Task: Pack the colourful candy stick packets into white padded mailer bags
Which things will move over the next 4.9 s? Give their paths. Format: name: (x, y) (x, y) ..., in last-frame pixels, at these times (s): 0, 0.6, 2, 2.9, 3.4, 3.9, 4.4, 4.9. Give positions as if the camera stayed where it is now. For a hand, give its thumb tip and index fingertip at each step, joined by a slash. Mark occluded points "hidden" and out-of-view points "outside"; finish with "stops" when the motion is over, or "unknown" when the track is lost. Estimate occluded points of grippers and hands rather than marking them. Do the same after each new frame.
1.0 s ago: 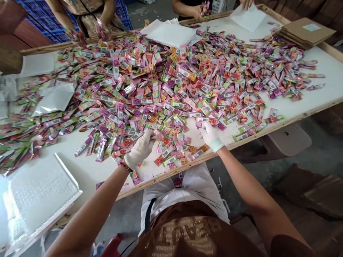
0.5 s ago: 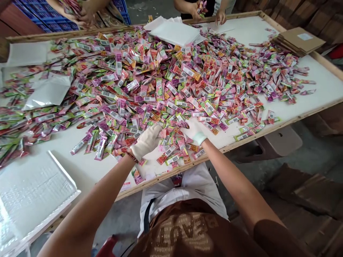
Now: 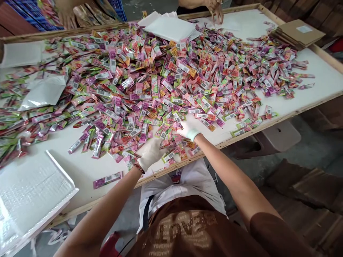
bunch of colourful candy stick packets: hidden (168, 146) (188, 140) (190, 126) (202, 126) (197, 131) (201, 143) (205, 146)
left hand: (168, 147)/(165, 146) (162, 147)/(164, 145) (181, 141)/(182, 140) (188, 133)/(190, 131) (207, 128)/(209, 127) (205, 140)/(202, 139) (200, 146)/(205, 139) (202, 146)/(202, 147)
right hand: (177, 131)/(180, 129) (175, 156)/(171, 154) unknown

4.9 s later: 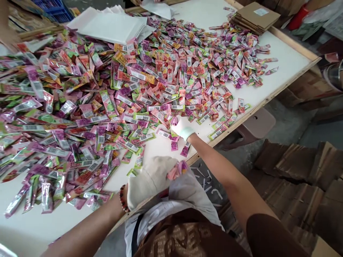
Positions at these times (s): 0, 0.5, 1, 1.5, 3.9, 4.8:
white padded mailer bag: hidden hidden hidden hidden (24, 245) (3, 248)
bunch of colourful candy stick packets: (177, 170) (167, 137) (152, 137) (152, 148) (132, 175) (134, 179)
left hand: (173, 172)/(174, 173) (162, 143)/(163, 142) (158, 144)/(154, 143) (160, 143)/(161, 146) (131, 185)/(134, 181) (128, 182)/(127, 176)
right hand: (169, 122)/(171, 118) (190, 126)/(191, 117) (183, 125)/(184, 121) (179, 119)/(181, 117) (132, 187)/(135, 177) unknown

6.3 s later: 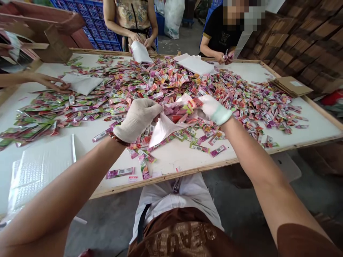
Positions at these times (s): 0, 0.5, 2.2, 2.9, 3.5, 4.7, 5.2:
white padded mailer bag: (166, 125) (179, 128) (160, 171) (159, 175) (160, 176) (71, 52) (98, 71)
bunch of colourful candy stick packets: (181, 131) (185, 121) hidden hidden hidden hidden hidden
left hand: (160, 109)/(159, 115) (167, 111)/(165, 117) (163, 209)/(161, 220) (150, 203)/(148, 207) (137, 203)/(137, 191) (95, 89)/(121, 88) (172, 136)/(171, 125)

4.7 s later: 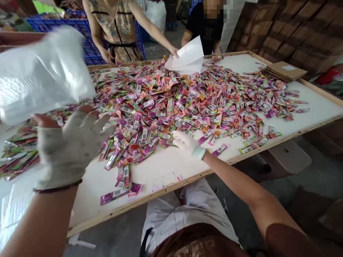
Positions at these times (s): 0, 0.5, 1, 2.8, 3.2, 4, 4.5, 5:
white padded mailer bag: (46, 75) (79, 91) stops
bunch of colourful candy stick packets: hidden hidden hidden (180, 130) (176, 132) (183, 134) (184, 140) (179, 158)
left hand: (60, 113)/(98, 105) (170, 143)/(167, 132) (151, 139)/(151, 142) (159, 141)/(157, 136) (159, 145)/(161, 141) (161, 152)/(164, 145) (154, 150)/(153, 143) (151, 154)/(151, 150)
right hand: (174, 140)/(171, 131) (177, 148)/(177, 135) (187, 132)/(186, 136) (178, 131)/(181, 132) (173, 133)/(175, 134) (183, 139)/(184, 131) (187, 144)/(183, 138) (180, 162)/(180, 157)

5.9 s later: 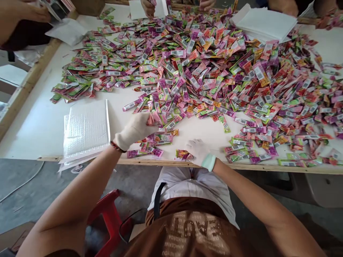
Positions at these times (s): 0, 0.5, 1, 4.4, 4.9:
white padded mailer bag: (87, 128) (87, 128) (87, 128) (70, 101) (86, 111)
bunch of colourful candy stick packets: (183, 154) (183, 155) (181, 144) hidden (200, 140)
left hand: (156, 127)/(153, 126) (157, 139)/(164, 136) (144, 130)/(145, 125) (96, 133)/(102, 133) (97, 132)/(99, 128)
right hand: (187, 157)/(187, 152) (187, 157)/(186, 152) (182, 147)/(181, 142) unknown

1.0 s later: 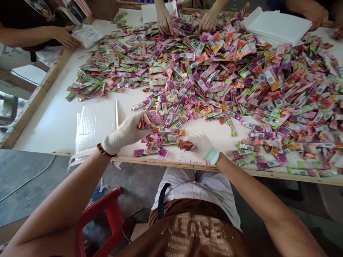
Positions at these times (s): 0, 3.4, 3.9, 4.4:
white padded mailer bag: (98, 125) (84, 100) (97, 110) (181, 125)
bunch of colourful candy stick packets: (186, 146) hidden (206, 142) (216, 142)
left hand: (152, 130)/(153, 125) (107, 131)/(112, 132) (108, 130)/(109, 126) (205, 142)/(207, 141)

